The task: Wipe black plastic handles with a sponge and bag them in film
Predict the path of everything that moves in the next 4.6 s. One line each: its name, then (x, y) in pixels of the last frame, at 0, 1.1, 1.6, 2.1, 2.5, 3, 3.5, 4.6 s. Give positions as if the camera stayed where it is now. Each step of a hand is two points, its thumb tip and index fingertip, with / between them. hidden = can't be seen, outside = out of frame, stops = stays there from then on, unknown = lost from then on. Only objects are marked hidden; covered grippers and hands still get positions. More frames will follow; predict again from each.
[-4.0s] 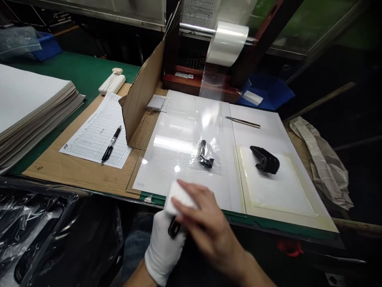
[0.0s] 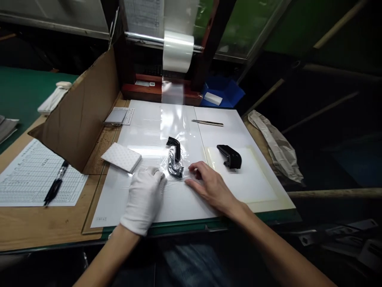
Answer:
black plastic handle: (176, 147) (179, 169) stops
black plastic handle: (172, 166) (176, 202) (171, 196) (171, 196) (171, 196) (171, 196) (171, 196) (172, 199)
metal utility knife: (208, 123) (204, 121) (182, 123) (205, 130) (188, 127) (190, 136) stops
piece of clear film: (175, 159) (179, 180) (176, 183) (174, 181) (174, 180) (174, 181) (175, 185) (175, 187)
left hand: (163, 177)/(161, 179) (183, 180)/(184, 161) (173, 133)/(169, 109) (168, 140)/(166, 118) (170, 144)/(165, 120) (179, 141)/(178, 145) (178, 141)/(177, 147) (178, 186)/(189, 183)
right hand: (187, 176)/(188, 171) (207, 122)/(207, 122) (187, 121)/(183, 121) (206, 127)/(200, 129) (180, 140)/(183, 143) (194, 144)/(194, 138) (183, 156)/(184, 142) (199, 186)/(194, 186)

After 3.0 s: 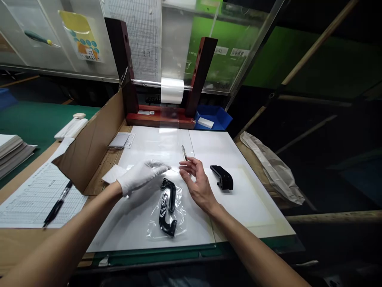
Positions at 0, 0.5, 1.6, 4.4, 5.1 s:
left hand: (170, 165)/(171, 168) (170, 165)/(170, 170) (168, 207)/(179, 204) unknown
right hand: (183, 167)/(184, 161) (174, 178)/(176, 165) (188, 208)/(183, 207) unknown

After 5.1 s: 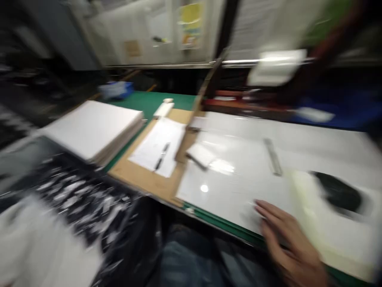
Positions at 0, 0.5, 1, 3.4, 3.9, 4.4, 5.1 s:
white sponge: (201, 155) (201, 155) (201, 155) (239, 230) (230, 234) (232, 224) (246, 204)
black plastic handle: (333, 193) (333, 193) (252, 204) (212, 250) (208, 251) (210, 241) (213, 220)
right hand: (275, 229)/(266, 213) outside/(372, 239) (373, 245)/(339, 239) (247, 239)/(239, 224) (247, 232)/(239, 218) (250, 225)/(240, 209) (250, 226)/(238, 212)

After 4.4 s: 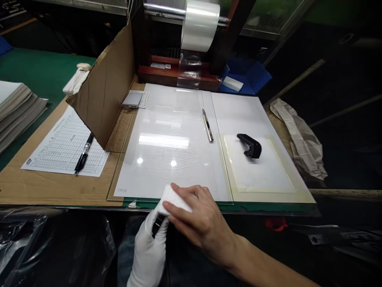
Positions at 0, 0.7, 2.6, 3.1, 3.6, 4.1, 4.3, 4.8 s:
white sponge: (174, 201) (185, 178) (194, 220) (184, 198) (183, 201) (188, 197) (188, 200) (193, 194)
black plastic handle: (158, 223) (160, 203) (176, 226) (165, 223) stops
left hand: (166, 217)/(164, 201) (142, 196)/(162, 187) (164, 196)/(169, 192) (166, 200)/(175, 209) (172, 207)/(176, 217) (172, 210)/(173, 215) (171, 211)/(172, 219) (173, 213)/(175, 219)
right hand: (179, 203)/(171, 190) (179, 204)/(167, 194) (200, 220)/(181, 201) (188, 206)/(175, 191) (187, 204)/(175, 192) (189, 203)/(177, 189) (190, 206)/(178, 193) (193, 208)/(179, 192)

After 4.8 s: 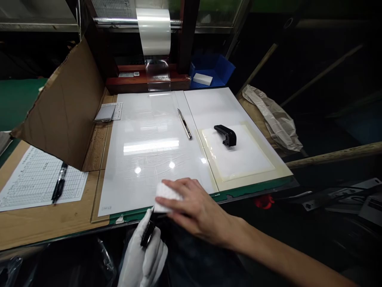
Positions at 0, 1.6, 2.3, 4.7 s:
white sponge: (167, 197) (135, 209) (117, 156) (133, 147)
black plastic handle: (148, 232) (142, 236) (111, 240) (152, 165)
left hand: (156, 219)/(161, 225) (149, 213)/(155, 207) (128, 228)/(124, 208) (168, 159)/(162, 155)
right hand: (172, 210)/(157, 198) (146, 224)/(131, 212) (108, 164)/(111, 149) unknown

